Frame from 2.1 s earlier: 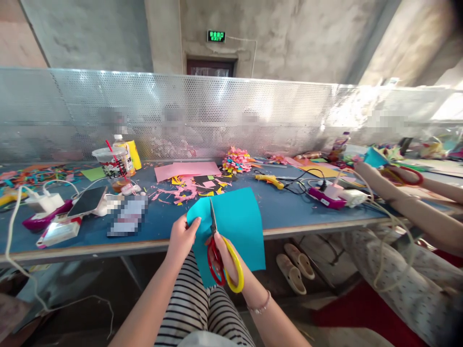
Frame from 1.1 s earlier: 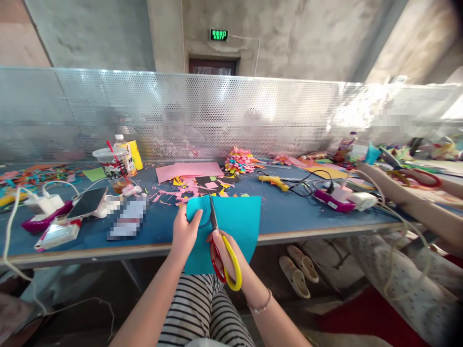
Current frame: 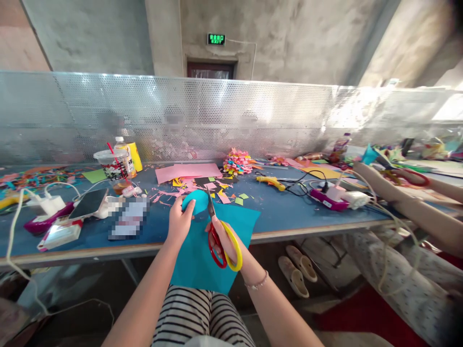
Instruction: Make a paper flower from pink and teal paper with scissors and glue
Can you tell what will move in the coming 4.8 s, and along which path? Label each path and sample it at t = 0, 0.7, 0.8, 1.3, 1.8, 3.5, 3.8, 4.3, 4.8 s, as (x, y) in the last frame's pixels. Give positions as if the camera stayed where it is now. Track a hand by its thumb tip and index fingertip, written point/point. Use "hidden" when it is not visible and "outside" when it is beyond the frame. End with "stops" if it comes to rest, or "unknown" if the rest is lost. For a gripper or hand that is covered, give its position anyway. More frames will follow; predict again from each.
red and yellow scissors: (218, 231) (217, 230) (217, 230) (215, 234) (216, 231) hidden (209, 185) stops
teal paper sheet: (211, 243) (207, 245) (206, 247) (206, 253) (209, 233) (236, 188) stops
teal paper circle: (195, 201) (193, 201) (192, 200) (189, 198) (183, 203) (190, 173) (188, 168) stops
left hand: (195, 198)/(193, 199) (200, 201)/(195, 195) (199, 201)/(194, 192) (190, 193)/(187, 190) (186, 198)/(182, 196) (189, 168)/(189, 170) (187, 168)/(185, 168) (188, 167)/(188, 167) (190, 167)/(190, 166)

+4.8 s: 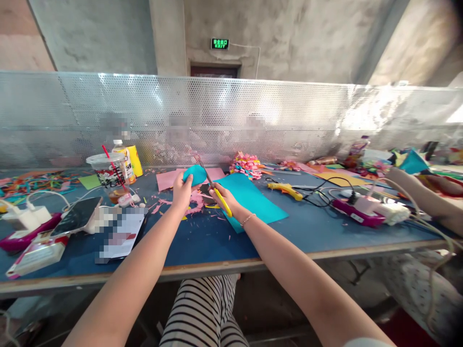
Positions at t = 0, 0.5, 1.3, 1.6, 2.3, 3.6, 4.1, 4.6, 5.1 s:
red and yellow scissors: (216, 193) (218, 192) (229, 200) (236, 201) stops
teal paper circle: (195, 175) (193, 175) (212, 189) (216, 187) (232, 176) (240, 181) (240, 181) (240, 181) hidden
fringed pink paper strip: (195, 202) (195, 202) (195, 202) (193, 203) (213, 209) (214, 221) (214, 220) (209, 210) (226, 186)
left hand: (193, 173)/(193, 172) (192, 174)/(192, 173) (191, 203)/(187, 201) (187, 204)/(188, 199) (217, 213)/(218, 205) (213, 226)/(210, 226) (213, 223)/(213, 225) (189, 181)/(187, 184) (175, 180)/(172, 181)
right hand: (209, 190)/(210, 193) (214, 190)/(217, 192) (217, 191)/(220, 191) (221, 189)/(224, 189) (235, 180)/(241, 181) (235, 193)/(232, 187) (221, 225)/(215, 222) (218, 212)/(216, 213) (232, 179)/(234, 181)

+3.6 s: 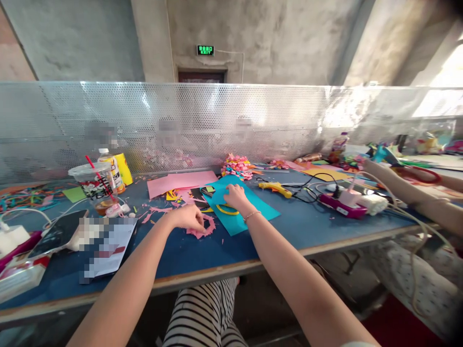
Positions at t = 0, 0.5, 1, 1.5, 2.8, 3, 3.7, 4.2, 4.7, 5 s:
fringed pink paper strip: (203, 227) (203, 226) (198, 215) (215, 189) (203, 198) (204, 202) stops
left hand: (205, 231)/(202, 231) (205, 227)/(206, 230) (180, 187)/(177, 189) (166, 187)/(163, 188) (200, 191)/(196, 186) (204, 193)/(202, 191) (206, 189)/(202, 190) (204, 188)/(202, 190) (204, 188)/(200, 188) (202, 186)/(198, 186)
right hand: (227, 195)/(224, 190) (214, 229)/(207, 226) (209, 216)/(208, 217) (222, 182)/(224, 184) (215, 183)/(215, 183) (209, 189)/(210, 188) stops

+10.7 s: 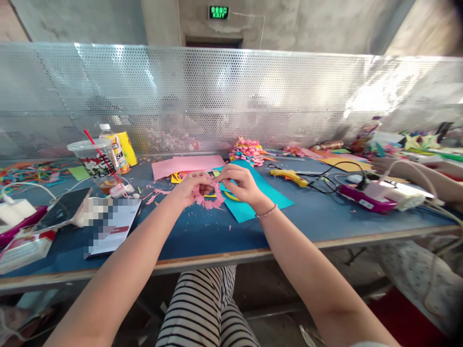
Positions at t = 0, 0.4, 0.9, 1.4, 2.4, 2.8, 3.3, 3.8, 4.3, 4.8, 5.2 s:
fringed pink paper strip: (210, 194) (210, 189) (209, 185) (211, 188) (210, 189) (210, 190) (211, 192) (214, 189) (207, 183) (206, 178) (206, 178)
left hand: (214, 181)/(209, 181) (213, 177)/(208, 174) (215, 176)/(210, 173) (218, 177)/(214, 174) (213, 181)/(215, 180) (214, 178)/(212, 179) (215, 178)/(212, 180) (215, 177)/(210, 174) (214, 173)/(211, 174) (213, 176)/(200, 167) (213, 175)/(200, 169)
right hand: (223, 179)/(217, 184) (215, 176)/(216, 176) (214, 175)/(215, 173) (217, 176)/(217, 176) (219, 180)/(214, 181) (217, 178)/(217, 177) (214, 177)/(215, 179) (222, 167)/(220, 173) (219, 172)/(219, 167) (214, 175)/(215, 173) (215, 173)/(215, 173)

